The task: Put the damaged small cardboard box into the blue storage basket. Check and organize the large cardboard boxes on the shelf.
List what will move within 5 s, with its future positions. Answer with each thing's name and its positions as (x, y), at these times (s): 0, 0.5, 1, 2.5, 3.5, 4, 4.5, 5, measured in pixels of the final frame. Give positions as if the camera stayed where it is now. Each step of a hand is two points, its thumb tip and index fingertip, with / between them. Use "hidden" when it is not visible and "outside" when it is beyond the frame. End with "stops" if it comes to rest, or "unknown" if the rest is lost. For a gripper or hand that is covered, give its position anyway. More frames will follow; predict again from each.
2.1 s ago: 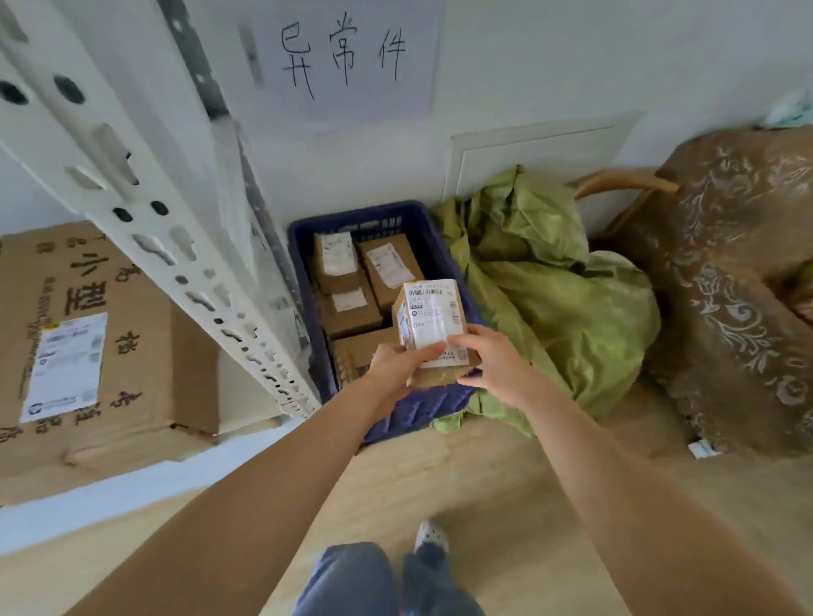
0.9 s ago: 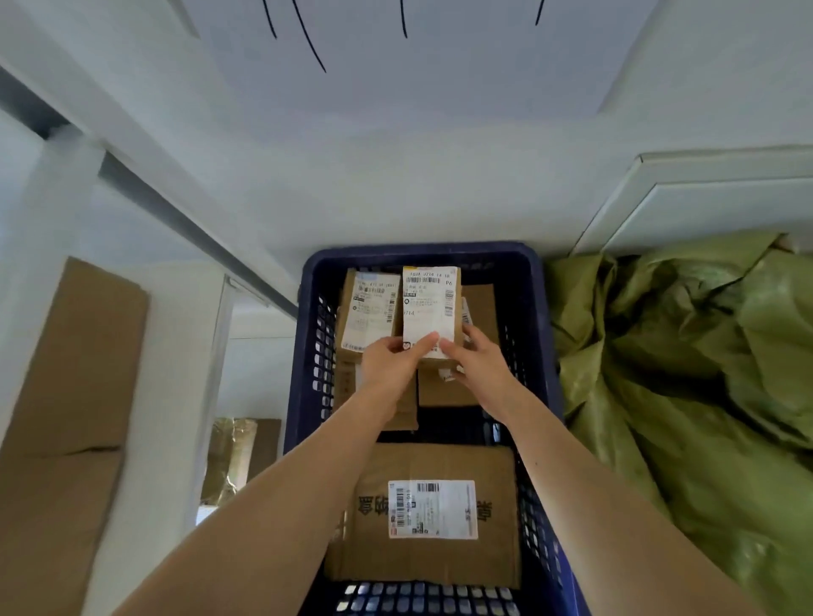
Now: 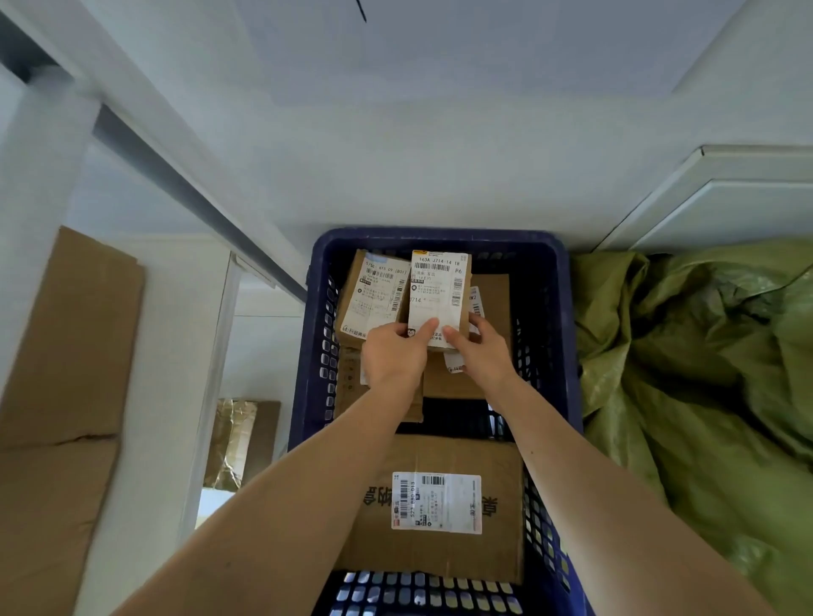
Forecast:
left hand: (430, 315)/(417, 329) (420, 320)/(395, 316) (431, 370)/(403, 350) outside outside outside outside outside
right hand: (443, 326)/(462, 310) (450, 332)/(474, 312) (488, 375)/(507, 346) outside outside outside outside outside

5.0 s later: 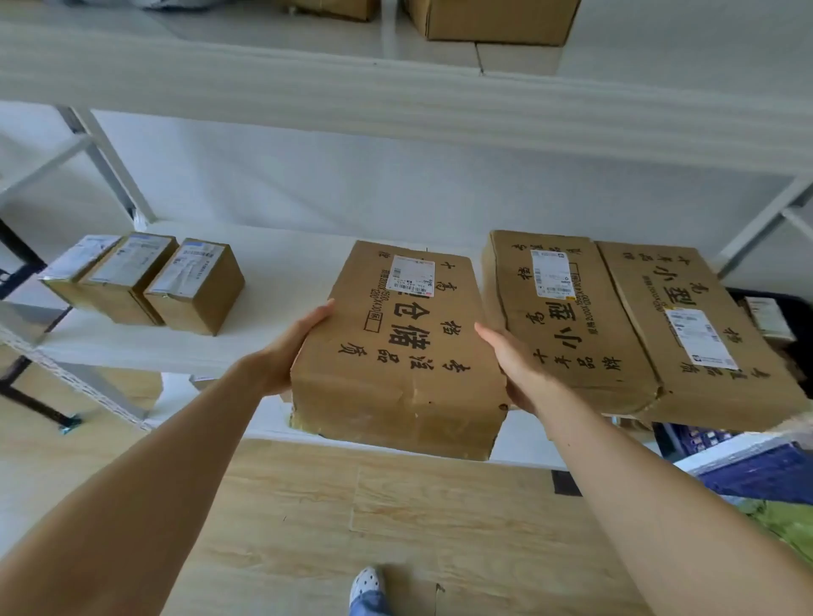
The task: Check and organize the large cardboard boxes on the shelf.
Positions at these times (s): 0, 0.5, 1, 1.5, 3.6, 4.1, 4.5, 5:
large printed cardboard box: (404, 343) (384, 385) (346, 368) (312, 466) (339, 382) (367, 401) (363, 414) (362, 421)
left hand: (334, 306)/(357, 335) (287, 446)/(281, 406) (195, 426)/(243, 368) (213, 459)/(238, 407) (235, 431)/(252, 420) (250, 360)/(275, 364) (303, 427)/(312, 405) (314, 411)/(311, 406)
right hand: (469, 316)/(469, 335) (493, 395)/(473, 417) (429, 465)/(426, 415) (390, 468)/(410, 441) (425, 471)/(419, 415) (431, 418)/(440, 399) (442, 387)/(461, 379) (412, 423)/(462, 385)

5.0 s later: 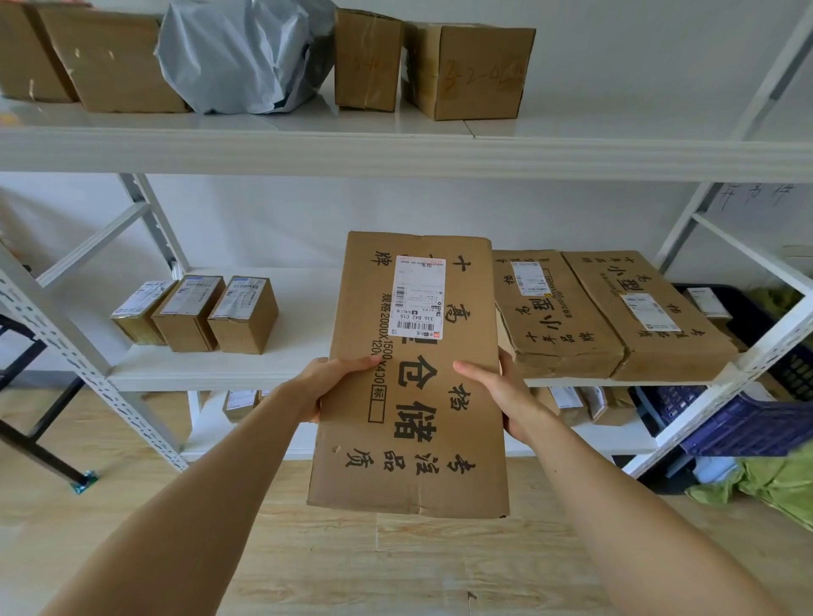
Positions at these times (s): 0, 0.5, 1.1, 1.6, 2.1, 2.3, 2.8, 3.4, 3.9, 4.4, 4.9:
large printed cardboard box: (413, 372) (412, 371) (420, 329) (411, 299) (410, 297) (405, 304) (426, 319) (413, 343) (414, 352) (388, 362) (381, 371)
left hand: (383, 360)/(371, 370) (357, 335)/(361, 358) (359, 287)/(363, 314) (382, 278)/(349, 270) (335, 229)/(343, 272) (303, 211)/(338, 243) (366, 261)/(347, 242) (371, 286)/(337, 276) (374, 348)/(364, 310) (343, 362)/(331, 337) (331, 361)/(324, 370)
right hand: (450, 366)/(479, 346) (471, 340)/(458, 352) (516, 273)/(473, 312) (449, 281)/(472, 277) (476, 221)/(486, 243) (463, 268)/(464, 268) (483, 244)/(498, 244) (457, 295)/(478, 299) (442, 334)/(469, 312) (463, 298)/(460, 312) (414, 336)/(439, 308)

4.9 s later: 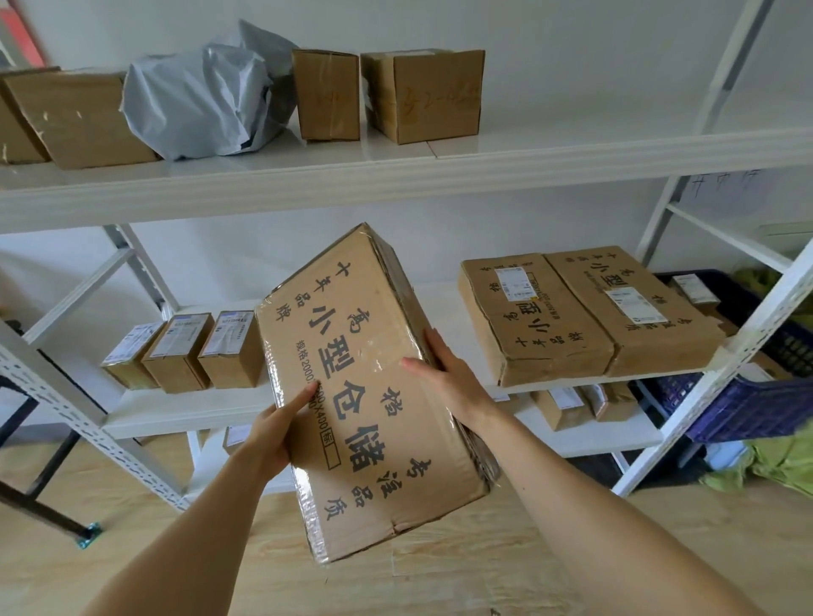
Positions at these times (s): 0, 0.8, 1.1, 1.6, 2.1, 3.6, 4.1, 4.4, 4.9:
large printed cardboard box: (371, 394) (406, 384) (423, 394) (434, 396) (363, 370) (327, 331) (316, 321) stops
left hand: (319, 389)/(316, 398) (326, 357)/(344, 374) (355, 348)/(360, 355) (375, 350)/(368, 352) (295, 368)/(297, 371) (279, 330)/(271, 310) (387, 295)/(375, 271) (458, 299)/(442, 283) (498, 317)/(476, 326)
right hand: (397, 356)/(422, 325) (449, 354)/(458, 355) (475, 382)/(470, 395) (483, 389)/(476, 394) (406, 351)/(409, 351) (366, 317)/(376, 314) (456, 285)/(459, 282) (532, 289)/(529, 283) (575, 303)/(574, 294)

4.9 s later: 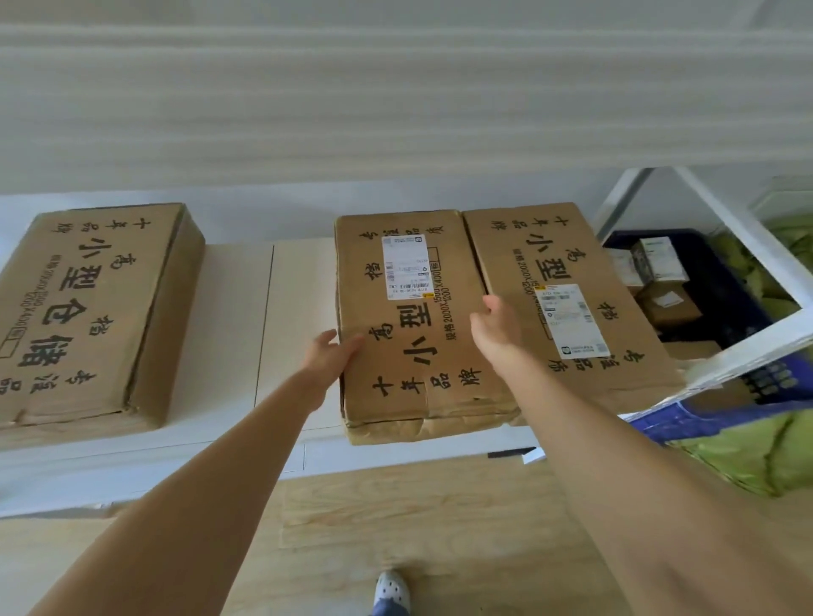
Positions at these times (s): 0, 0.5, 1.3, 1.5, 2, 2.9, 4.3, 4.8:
large printed cardboard box: (417, 320) (396, 343) (276, 491) (254, 553) (217, 605) (142, 567) outside outside
left hand: (364, 333)/(340, 333) (340, 349)/(331, 361) (158, 526)/(165, 503) (115, 593)/(130, 577) outside outside outside/(42, 598) outside
right hand: (483, 317)/(489, 295) (454, 327)/(462, 328) (347, 494)/(374, 464) (329, 555)/(361, 518) (329, 610)/(328, 575) outside (315, 584)/(294, 580) (301, 570)/outside

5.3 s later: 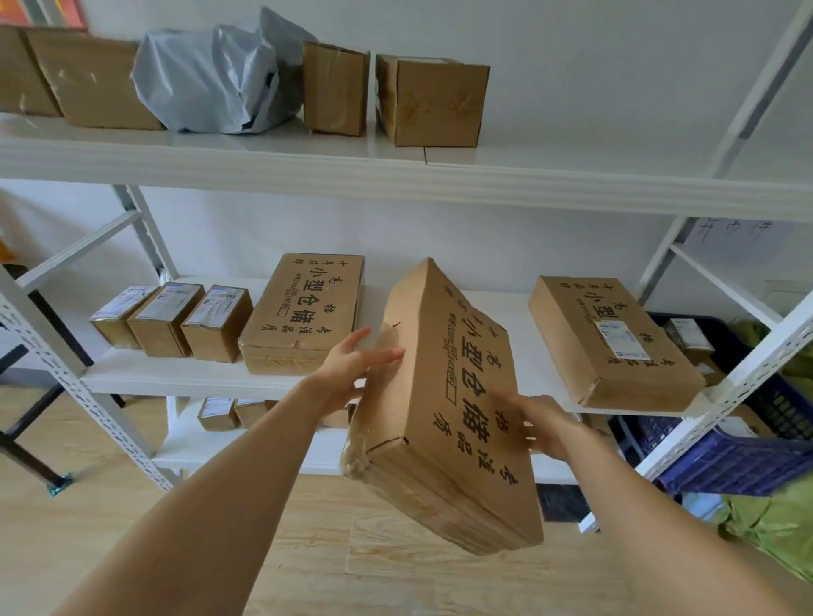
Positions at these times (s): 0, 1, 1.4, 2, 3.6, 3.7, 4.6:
large printed cardboard box: (447, 406) (441, 403) (427, 410) (417, 408) hidden (429, 384) (436, 364)
left hand: (401, 356)/(377, 331) (384, 380)/(379, 387) (360, 392)/(370, 394) (352, 392)/(367, 395) unknown
right hand: (486, 391)/(496, 401) (530, 387)/(509, 365) (509, 377)/(501, 363) (484, 359)/(475, 378) unknown

